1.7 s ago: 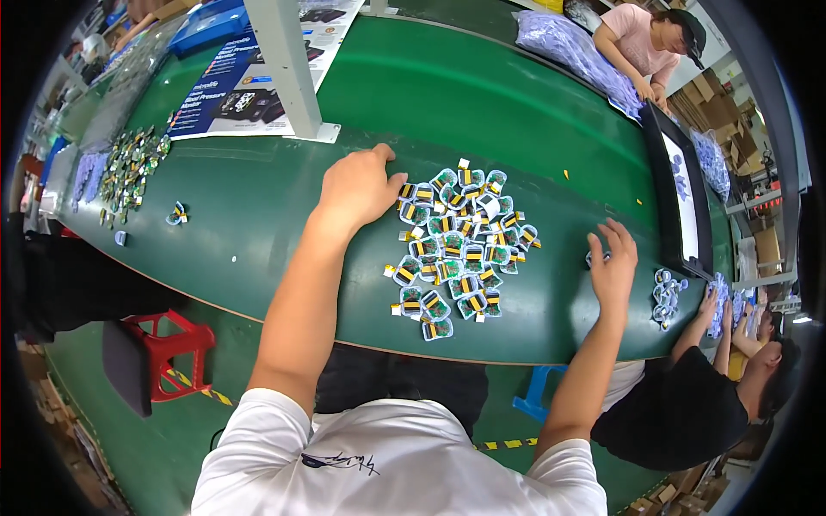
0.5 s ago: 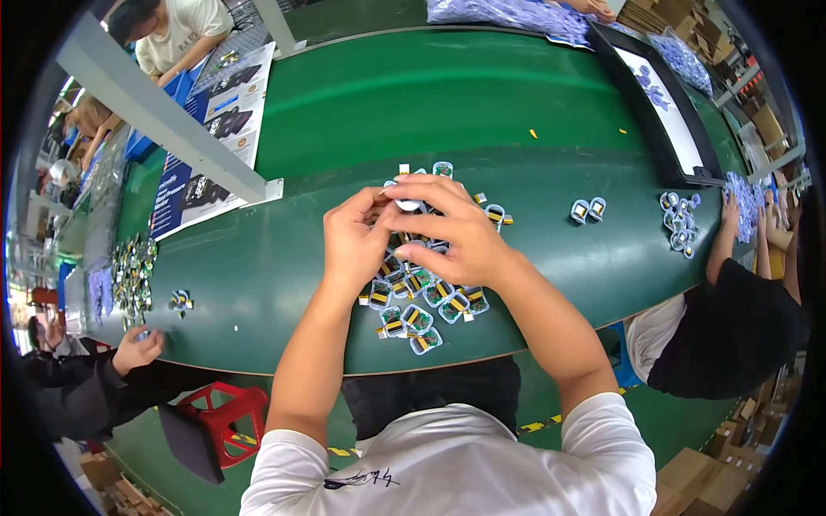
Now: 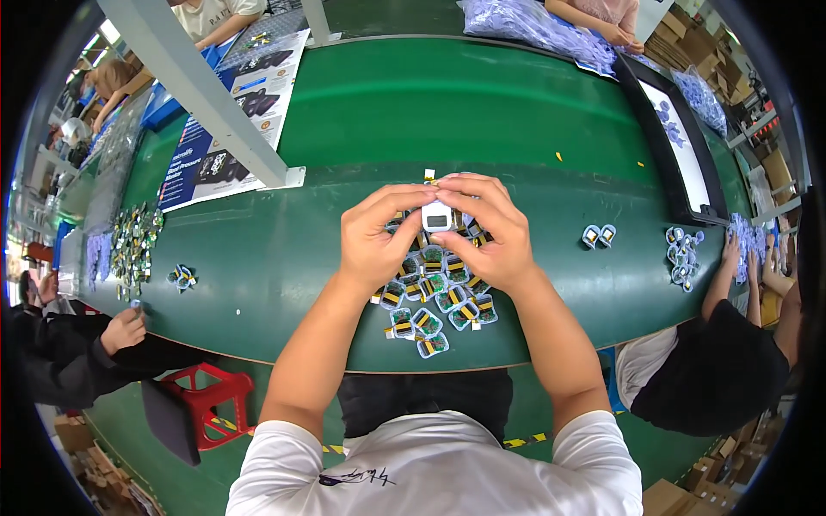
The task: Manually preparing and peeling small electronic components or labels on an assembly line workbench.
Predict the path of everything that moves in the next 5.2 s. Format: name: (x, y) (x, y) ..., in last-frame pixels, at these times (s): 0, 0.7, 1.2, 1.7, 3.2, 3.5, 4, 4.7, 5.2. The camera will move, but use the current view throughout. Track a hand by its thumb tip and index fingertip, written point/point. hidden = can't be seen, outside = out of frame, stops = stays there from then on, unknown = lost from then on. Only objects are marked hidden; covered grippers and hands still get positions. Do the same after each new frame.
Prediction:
small white LCD module with circuit board: (438, 217) (439, 216) (429, 206) (431, 208) (428, 205) (444, 215) (453, 227) (447, 226) (437, 231)
yellow adhesive backing strip: hidden hidden hidden hidden hidden (443, 204) (452, 219) (447, 219) (484, 166)
left hand: (419, 212)/(431, 196) (419, 211)/(429, 195) (411, 204)/(419, 190) (413, 206)/(422, 193) (423, 204)/(428, 201) (432, 212)/(436, 214) (435, 223)/(443, 216) (433, 224)/(437, 216) (430, 227)/(435, 217)
right hand: (437, 237)/(440, 194) (439, 234)/(437, 199) (489, 234)/(494, 244) (516, 167)/(532, 133) (438, 225)/(434, 197) (458, 213)/(455, 196) (461, 218)/(459, 215) (453, 221)/(452, 216) (445, 231)/(446, 224)

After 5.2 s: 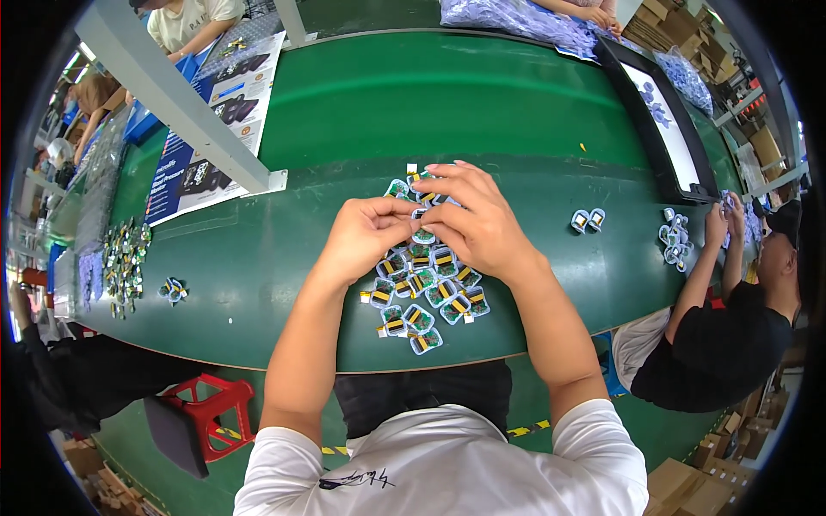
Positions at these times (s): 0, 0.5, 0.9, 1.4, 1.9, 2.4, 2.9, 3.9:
small white LCD module with circuit board: (423, 226) (406, 197) (400, 192) (421, 196) (418, 212) (424, 216) (416, 202) (421, 200)
yellow adhesive backing strip: (466, 156) (486, 126) (491, 131) stops
left hand: (416, 222)/(420, 211) (407, 194)/(412, 184) (401, 191)/(407, 177) (411, 202)/(414, 186) (416, 209)/(427, 194) (421, 218)/(433, 202) (412, 205)/(421, 188) (415, 202)/(415, 169)
right hand: (431, 225)/(431, 218) (509, 134)/(502, 124) (454, 193)/(444, 174) (446, 206)/(441, 195) (442, 211)/(442, 203) (438, 213)/(441, 209) (447, 206)/(444, 192) (447, 197)/(439, 175)

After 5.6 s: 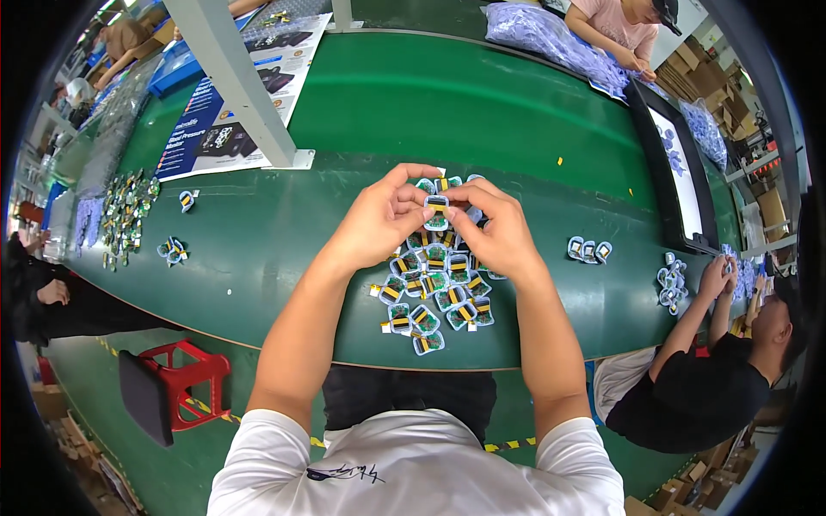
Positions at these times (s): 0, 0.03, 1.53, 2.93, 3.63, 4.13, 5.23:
small white LCD module with circuit board: (436, 213) (436, 213) (448, 218) (448, 212) (461, 228) (443, 214) (429, 190)
yellow adhesive backing strip: (436, 208) (436, 208) hidden (447, 204) (459, 220) (444, 209) (493, 156)
left hand: (429, 210)/(435, 174) (430, 211)/(436, 175) (435, 213)/(446, 196) (440, 209)/(443, 212) (439, 222)/(449, 214) (435, 210)/(440, 196) (417, 189)/(425, 180)
right hand: (451, 211)/(448, 197) (452, 212)/(448, 198) (456, 233)/(461, 201) (460, 214)/(460, 196) (463, 220)/(467, 216) (457, 210)/(458, 203) (469, 212)/(461, 197)

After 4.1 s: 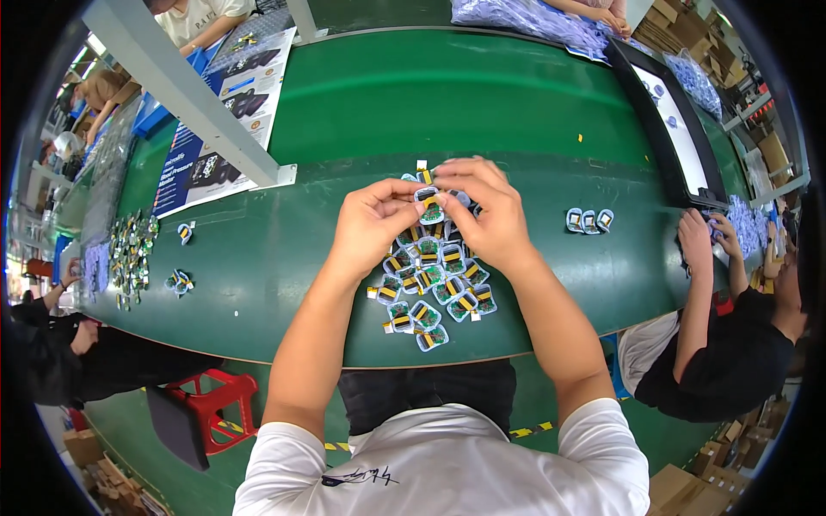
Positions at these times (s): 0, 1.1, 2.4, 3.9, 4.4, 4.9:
small white LCD module with circuit board: (430, 206) (406, 185) (423, 204) (425, 194) (432, 192) (546, 198)
yellow adhesive backing strip: (429, 201) (470, 141) stops
left hand: (421, 203)/(424, 188) (400, 185)/(407, 174) (420, 204)/(427, 188) (420, 200)/(428, 178) (420, 198)/(422, 171) (398, 186)/(390, 171)
right hand: (442, 200)/(443, 192) (455, 199)/(443, 186) (442, 223)/(432, 213) (441, 214)/(440, 197) (461, 190)/(446, 172) (545, 197)/(551, 188)

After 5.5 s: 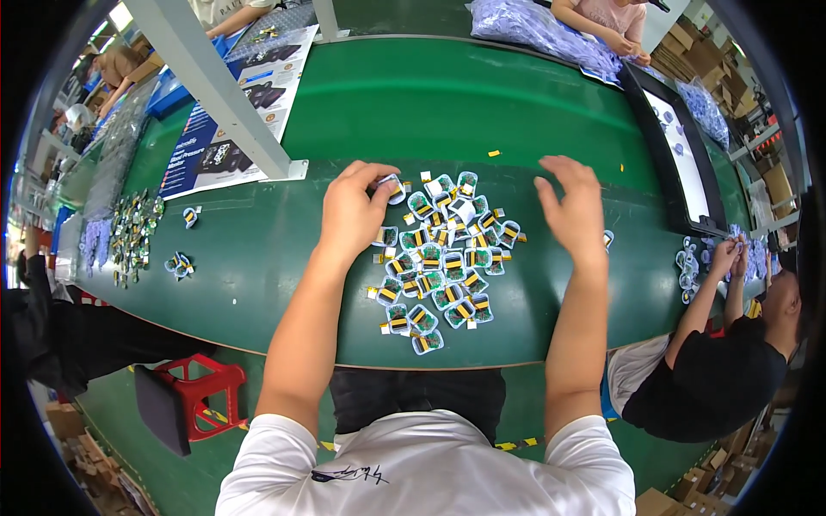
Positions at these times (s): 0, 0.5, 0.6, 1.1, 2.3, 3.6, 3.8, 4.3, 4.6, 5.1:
small white LCD module with circuit board: (391, 190) (443, 197) (451, 197) (451, 205) (439, 210) (454, 220) (459, 225) (458, 229) stops
left hand: (393, 188)/(398, 174) (433, 196)/(430, 184) (429, 192)/(430, 187) (441, 212)/(452, 201) (427, 210)/(441, 192) (444, 220)/(452, 206) (438, 222)/(450, 207) (438, 225)/(448, 216) stops
right hand: (542, 182)/(545, 165) (449, 211)/(456, 201) (458, 203)/(460, 191) (469, 210)/(463, 194) (488, 200)/(490, 166) (467, 216)/(467, 212) (470, 219)/(470, 217) (466, 223)/(467, 223) stops

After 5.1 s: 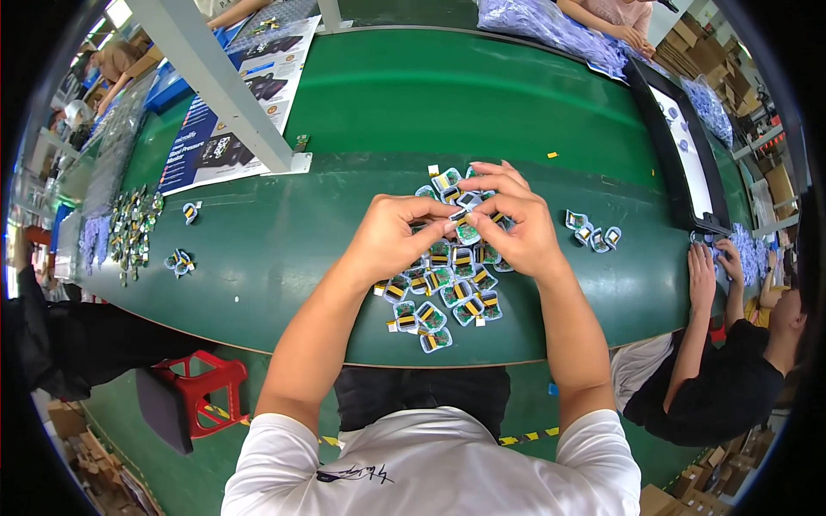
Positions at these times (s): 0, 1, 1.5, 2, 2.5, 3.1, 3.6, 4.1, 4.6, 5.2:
small white LCD module with circuit board: (466, 227) (445, 206) (429, 190) (435, 192) (441, 194) (440, 195) (441, 198) (449, 203) stops
yellow adhesive backing strip: (462, 221) (480, 145) (487, 109) stops
left hand: (447, 226)/(456, 213) (439, 207)/(442, 193) (422, 187)/(428, 177) (420, 199)/(428, 185) (432, 193)/(434, 183) (432, 194)/(435, 181) (432, 196)/(435, 182) (436, 201)/(444, 185) (437, 205)/(447, 188) (441, 210)/(446, 192)
right hand: (474, 219)/(474, 221) (498, 165)/(499, 163) (479, 180)/(473, 163) (430, 230)/(420, 222) (468, 195)/(463, 171) (468, 203)/(462, 187) (459, 216)/(459, 207) (465, 205)/(463, 190) (459, 209)/(461, 201) (466, 202)/(469, 193)

